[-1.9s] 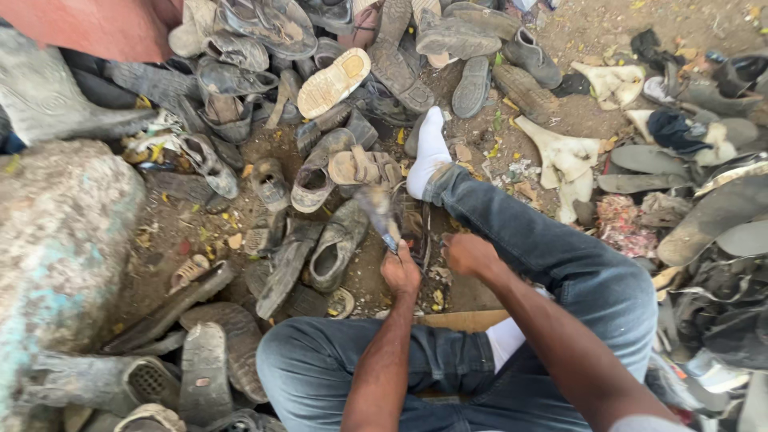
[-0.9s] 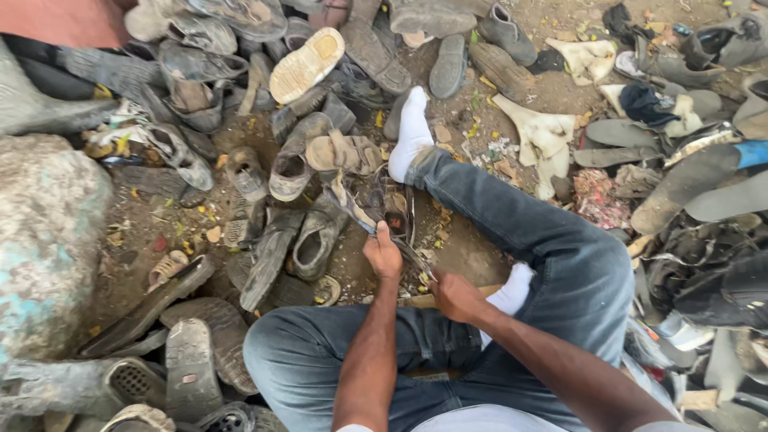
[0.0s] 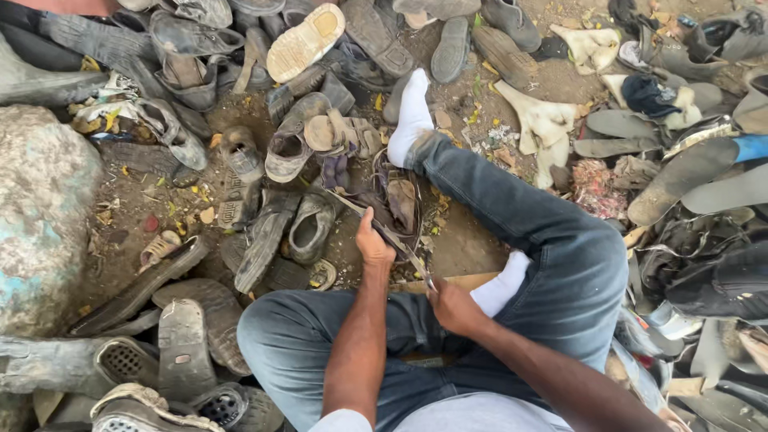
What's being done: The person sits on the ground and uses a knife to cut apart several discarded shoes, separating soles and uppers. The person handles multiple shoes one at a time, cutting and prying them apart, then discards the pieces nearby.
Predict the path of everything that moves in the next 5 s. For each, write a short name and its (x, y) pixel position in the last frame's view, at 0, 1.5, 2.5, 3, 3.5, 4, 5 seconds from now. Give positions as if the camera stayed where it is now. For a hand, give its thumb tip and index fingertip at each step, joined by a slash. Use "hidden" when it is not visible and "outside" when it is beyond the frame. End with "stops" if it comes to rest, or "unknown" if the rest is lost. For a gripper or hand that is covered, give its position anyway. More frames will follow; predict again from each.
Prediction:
knife: (424, 272) (421, 284) (391, 203) (378, 165) (389, 175) (399, 184) (395, 203)
brown shoe with speckled sole: (401, 202) (409, 207) (407, 220) (405, 220) (403, 209) (410, 215) (405, 195)
purple-brown shoe upper: (360, 202) (389, 210) (371, 227) (367, 214) (350, 213) (382, 237) (389, 247)
left hand: (369, 205)/(378, 198) (372, 208)/(389, 194) (345, 215)/(349, 211) (347, 202)/(323, 202) (378, 200)/(369, 159) (381, 188)/(368, 175) (379, 198)/(371, 207)
right hand: (430, 287)/(432, 282) (416, 295)/(423, 286) (418, 225)/(416, 204) (412, 180)/(411, 172) (651, 162)/(652, 161) (410, 199)/(410, 186) (409, 218)/(404, 206)

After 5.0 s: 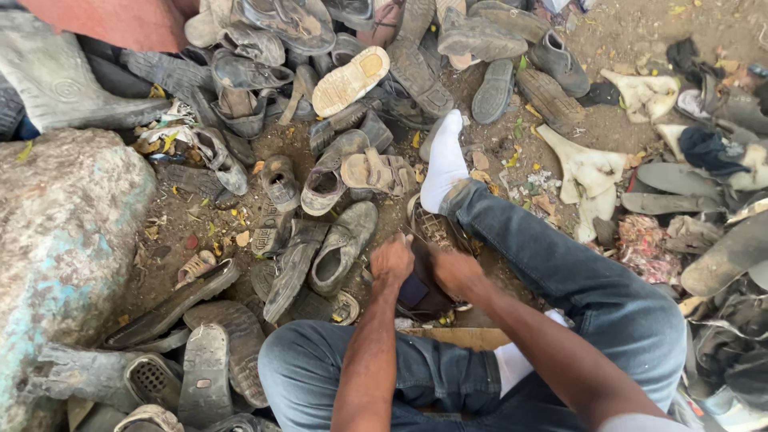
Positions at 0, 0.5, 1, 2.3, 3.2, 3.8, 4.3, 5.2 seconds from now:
knife: (424, 245) hidden hidden (432, 284) (481, 312) (473, 313) (502, 313) (507, 292)
brown shoe with speckled sole: (434, 238) (441, 244) (439, 250) stops
purple-brown shoe upper: (414, 288) (417, 292) (412, 295) (396, 312) (411, 333) (412, 336) (418, 339) (630, 306)
left hand: (408, 237)/(400, 244) (405, 244)/(398, 252) (400, 249)/(392, 255) (419, 321)/(419, 320) (432, 362)/(430, 358) (429, 369)/(430, 361) (428, 369)/(432, 364) (603, 311)/(597, 284)
right hand: (437, 262)/(433, 248) (445, 282)/(439, 268) (443, 260)/(439, 252) (452, 297)/(439, 282) (510, 326)/(485, 304) (505, 333)/(486, 311) (537, 342)/(517, 306) (504, 305)/(506, 284)

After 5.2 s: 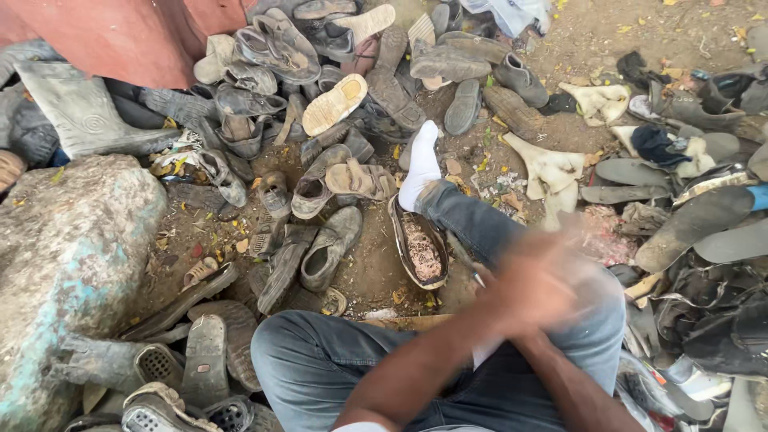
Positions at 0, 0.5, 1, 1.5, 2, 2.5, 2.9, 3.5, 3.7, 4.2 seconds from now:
knife: (478, 277) (461, 255) (449, 260) (456, 261) (445, 265) (419, 264) (408, 263) (391, 263) (395, 266) (388, 271)
brown shoe with speckled sole: (419, 244) (413, 242) (18, 416) hidden hidden hidden hidden hidden hidden hidden
gray-green shoe (sole part): (331, 247) (331, 247) (331, 247) (334, 239) (389, 241) stops
left hand: (542, 273)/(537, 251) (409, 251)/(409, 257) outside/(89, 414) (338, 256)/(331, 256) (381, 263)/(381, 264) (383, 257)/(382, 257) (384, 266)/(382, 266) (375, 263)/(377, 259) stops
right hand: (475, 289)/(476, 270) (473, 284)/(474, 260) (463, 286)/(461, 263) (469, 287)/(468, 263) (461, 295)/(461, 270) (434, 288)/(437, 279) (404, 267)/(407, 266) (402, 277)/(404, 268) (406, 287)/(408, 277) (391, 279)/(391, 288)

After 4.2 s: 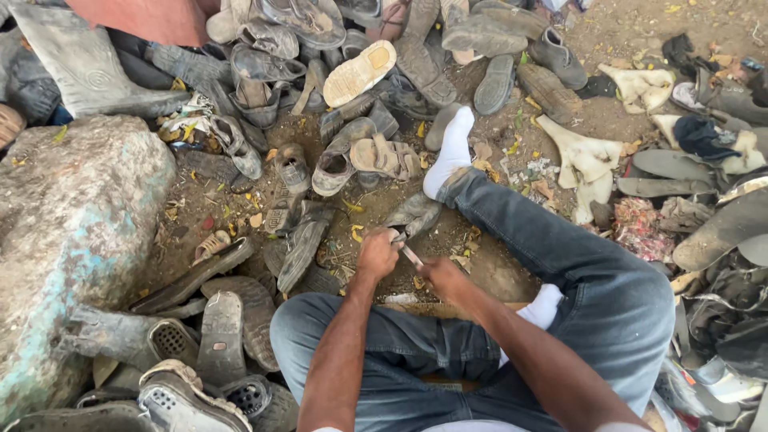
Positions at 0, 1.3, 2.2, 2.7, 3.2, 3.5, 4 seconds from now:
knife: (412, 256) (453, 297) (449, 289) (442, 283) (464, 290) (446, 243) (433, 251)
gray-green shoe (sole part): (410, 220) (435, 235) (444, 236) (444, 236) (420, 250) (395, 246) (398, 241)
left hand: (400, 243)/(396, 240) (449, 244)/(447, 245) (455, 231)/(453, 232) (458, 238)/(462, 230) (447, 263)/(445, 263) (439, 224)/(431, 223) (424, 213)/(423, 216)
right hand: (414, 264)/(414, 273) (450, 305)/(450, 298) (445, 291)/(440, 296) (434, 284)/(431, 282) (456, 292)/(453, 292) (439, 247)/(440, 243) (430, 255)/(431, 255)

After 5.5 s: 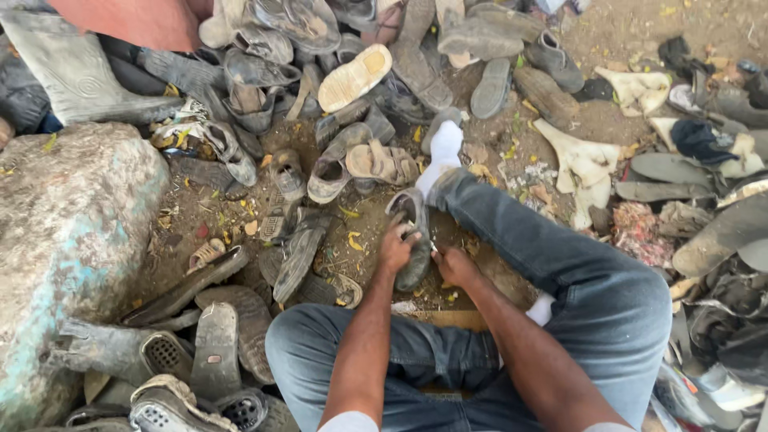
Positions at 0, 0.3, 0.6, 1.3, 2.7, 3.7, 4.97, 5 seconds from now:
knife: (432, 247) (436, 280) (424, 299) (416, 330) (412, 223) hidden (455, 296) (454, 293)
gray-green shoe (sole part): (409, 239) (405, 241) (403, 239) (436, 236) (413, 226) (417, 227) stops
gray-green shoe upper: hidden hidden hidden hidden (385, 252) (388, 260) (369, 276) (369, 273)
left hand: (424, 231)/(417, 225) (417, 230)/(412, 225) (413, 227)/(410, 221) (428, 219)/(427, 215) (392, 223)/(376, 214) (392, 226)/(387, 225) (362, 243)/(346, 239) (365, 241)/(351, 238)
right hand: (427, 248)/(427, 246) (439, 286)/(441, 284) (429, 305)/(431, 298) (418, 340)/(419, 336) (410, 225)/(409, 213) (439, 278)/(438, 271) (472, 313)/(478, 314) (472, 305)/(478, 306)

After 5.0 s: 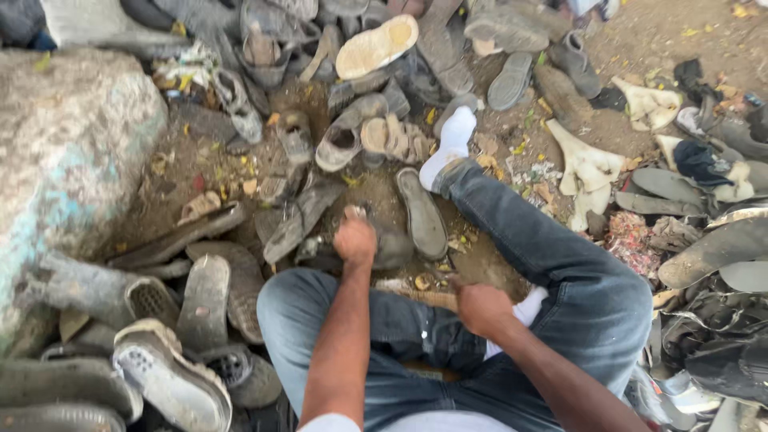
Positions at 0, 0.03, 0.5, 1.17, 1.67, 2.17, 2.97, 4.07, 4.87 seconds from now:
knife: (449, 280) (448, 277) (435, 236) (441, 235) (446, 235) (452, 212) (450, 213) (443, 220) (420, 230)
gray-green shoe (sole part): (421, 214) (421, 214) (421, 214) (421, 214) (422, 214) (288, 233) hidden hidden hidden
gray-green shoe upper: (366, 250) (366, 247) (400, 211) (647, 152) hidden hidden hidden hidden hidden
dusty black shoe: (300, 220) (300, 220) (300, 220) (300, 220) (300, 220) (300, 220) (333, 214) (409, 208) (409, 213)
left hand: (363, 217)/(348, 210) (366, 215)/(353, 209) (418, 212)/(400, 190) (619, 186)/(628, 154) (423, 214)/(399, 219) (302, 279)/(292, 264) (369, 204)/(363, 200) (395, 225)/(400, 224) (399, 235)/(402, 232)
right hand: (463, 298)/(468, 300) (464, 291)/(469, 292) (437, 250)/(435, 233) (437, 262)/(439, 253) (443, 247)/(451, 244) (453, 237)/(459, 218) (453, 234)/(458, 215) (448, 246)/(451, 229) (434, 253)/(436, 244)

